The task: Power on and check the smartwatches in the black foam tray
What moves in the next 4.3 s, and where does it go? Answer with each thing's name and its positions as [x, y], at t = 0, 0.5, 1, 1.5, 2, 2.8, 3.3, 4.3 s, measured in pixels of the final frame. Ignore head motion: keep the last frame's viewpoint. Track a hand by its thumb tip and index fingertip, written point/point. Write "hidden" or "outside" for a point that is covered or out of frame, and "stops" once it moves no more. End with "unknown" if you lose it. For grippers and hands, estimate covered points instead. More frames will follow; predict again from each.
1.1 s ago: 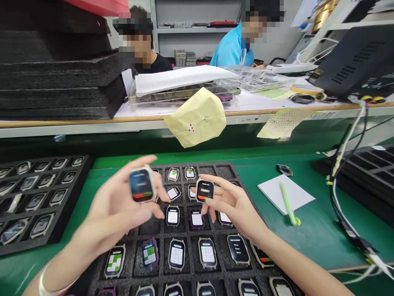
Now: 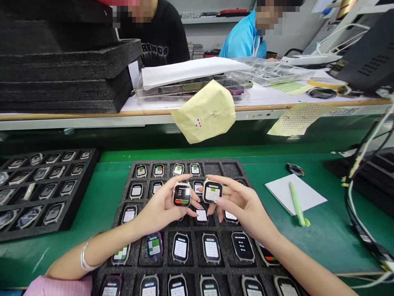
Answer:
silver smartwatch: [182, 195] [181, 196] [180, 196] [181, 197] [187, 198] [217, 171] [213, 169] [213, 169]
silver smartwatch: [212, 192] [211, 194] [212, 198] [211, 198] [217, 194] [232, 169] stops
silver smartwatch: hidden hidden hidden hidden hidden [219, 191] [219, 190] [187, 191]
silver smartwatch: [240, 183] [240, 183] [240, 183] [240, 183] [240, 183] [240, 183] [245, 190] [217, 186]
left hand: [192, 209]/[193, 175] [193, 210]/[193, 175] [194, 206]/[193, 177] [193, 205]/[194, 180] [200, 217]/[194, 175] [220, 187]/[218, 176] [219, 198]/[224, 189] [190, 198]/[195, 178]
right hand: [212, 197]/[206, 177] [213, 207]/[207, 178] [216, 197]/[207, 184] [214, 209]/[206, 182] [217, 207]/[208, 177] [249, 195]/[238, 181] [244, 198]/[240, 186] [215, 181]/[209, 170]

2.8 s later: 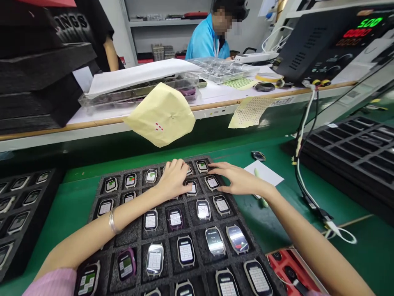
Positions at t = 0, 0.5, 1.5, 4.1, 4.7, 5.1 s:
silver smartwatch: [191, 188] [191, 187] [150, 197] hidden [67, 199] [146, 195]
silver smartwatch: [212, 183] [212, 182] [172, 187] hidden [170, 183] [166, 187]
left hand: [191, 184]/[190, 173] [192, 195]/[195, 185] [152, 203]/[160, 181] unknown
right hand: [218, 186]/[208, 175] [214, 190]/[210, 179] [176, 182]/[171, 171] unknown

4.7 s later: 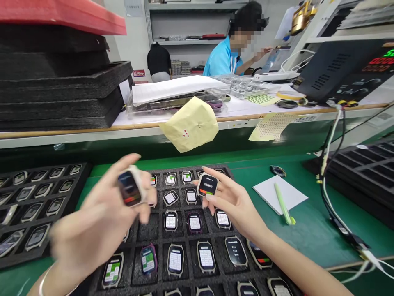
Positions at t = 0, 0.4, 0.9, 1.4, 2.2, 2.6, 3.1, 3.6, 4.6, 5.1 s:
silver smartwatch: [130, 187] [174, 196] [175, 197] [176, 199] [174, 200] [171, 196] [175, 198] [212, 193] [206, 192] hidden
silver smartwatch: [207, 185] [203, 188] [202, 189] [202, 194] [203, 198] [199, 199] [203, 199] [236, 194] [228, 188] [228, 188]
silver smartwatch: [171, 197] [171, 197] [171, 197] [171, 197] [171, 197] [171, 197] [171, 197] [171, 197] [171, 195] [164, 174]
silver smartwatch: [191, 196] [191, 196] [191, 196] [191, 196] [191, 196] [191, 196] [191, 196] [192, 194] [192, 192] [193, 174]
left hand: [119, 203]/[132, 168] [186, 207]/[182, 178] [186, 208]/[183, 178] [183, 197]/[185, 180] [186, 206]/[184, 183] [182, 198]/[181, 180] [188, 208]/[182, 179] [217, 201]/[218, 188] [173, 200]/[174, 191] [173, 173]/[173, 172]
right hand: [205, 193]/[203, 167] [205, 196]/[201, 171] [204, 194]/[199, 175] [204, 199]/[199, 177] [204, 195]/[197, 182] [201, 211]/[194, 183] [205, 209]/[197, 182] [232, 200]/[225, 179] [193, 200]/[190, 187] [186, 184]/[184, 164]

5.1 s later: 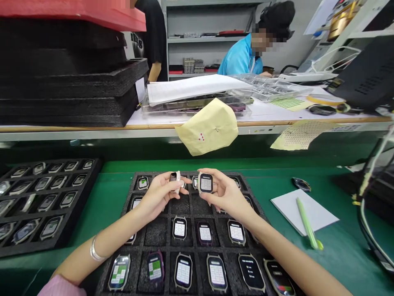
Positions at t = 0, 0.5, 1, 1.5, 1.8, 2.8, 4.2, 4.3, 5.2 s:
silver smartwatch: [176, 181] [178, 185] [176, 189] [176, 193] [175, 198] [177, 203] hidden hidden [154, 203]
silver smartwatch: [206, 183] [207, 188] [209, 191] [212, 191] [211, 195] [216, 210] hidden hidden [208, 195]
left hand: [187, 181]/[185, 179] [178, 186]/[188, 175] [182, 185]/[185, 169] [179, 204]/[185, 175] [182, 212]/[186, 180] [185, 213]/[188, 185] unknown
right hand: [199, 193]/[198, 171] [205, 184]/[200, 175] [212, 185]/[203, 177] [212, 194]/[205, 172] [209, 205]/[205, 176] [214, 213]/[207, 196] unknown

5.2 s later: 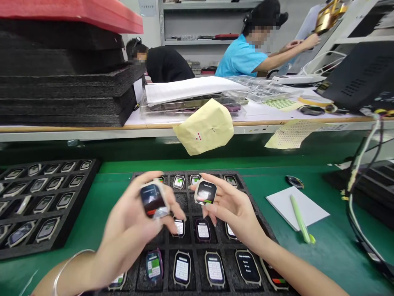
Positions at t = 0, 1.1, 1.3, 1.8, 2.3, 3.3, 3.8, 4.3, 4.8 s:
silver smartwatch: [154, 200] [171, 195] [171, 194] [170, 195] [172, 194] [183, 179] stops
silver smartwatch: [206, 192] [203, 195] [203, 196] [204, 198] [202, 198] [204, 179] stops
silver smartwatch: [135, 203] [135, 203] [135, 203] [135, 203] [135, 203] [135, 203] [135, 203] [144, 177] [161, 172]
silver smartwatch: [159, 199] [159, 199] [159, 199] [159, 199] [159, 199] [159, 199] [159, 199] [168, 176] [210, 187]
left hand: [168, 205]/[167, 176] [182, 205]/[178, 171] [182, 199]/[178, 171] [178, 192]/[180, 176] [184, 202]/[177, 171] [140, 182]/[136, 178] [145, 185]/[149, 177] [152, 180]/[150, 171] [166, 182]/[170, 170]
right hand: [206, 203]/[203, 174] [199, 202]/[195, 176] [204, 203]/[197, 178] [206, 201]/[197, 180] [198, 212]/[193, 180] [242, 198]/[246, 184] [193, 179]/[188, 176] [166, 182]/[165, 173] [199, 198]/[200, 177]

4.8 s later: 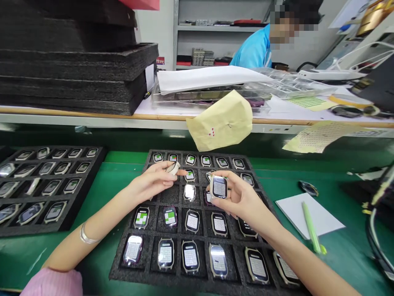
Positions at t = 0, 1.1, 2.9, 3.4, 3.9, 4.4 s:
silver smartwatch: [174, 169] [188, 195] hidden hidden [165, 185] [192, 192]
silver smartwatch: [219, 187] [220, 199] hidden hidden [248, 176] [228, 188]
left hand: [176, 178]/[180, 166] [195, 190]/[198, 183] unknown
right hand: [210, 199]/[211, 176] [223, 194]/[214, 183] unknown

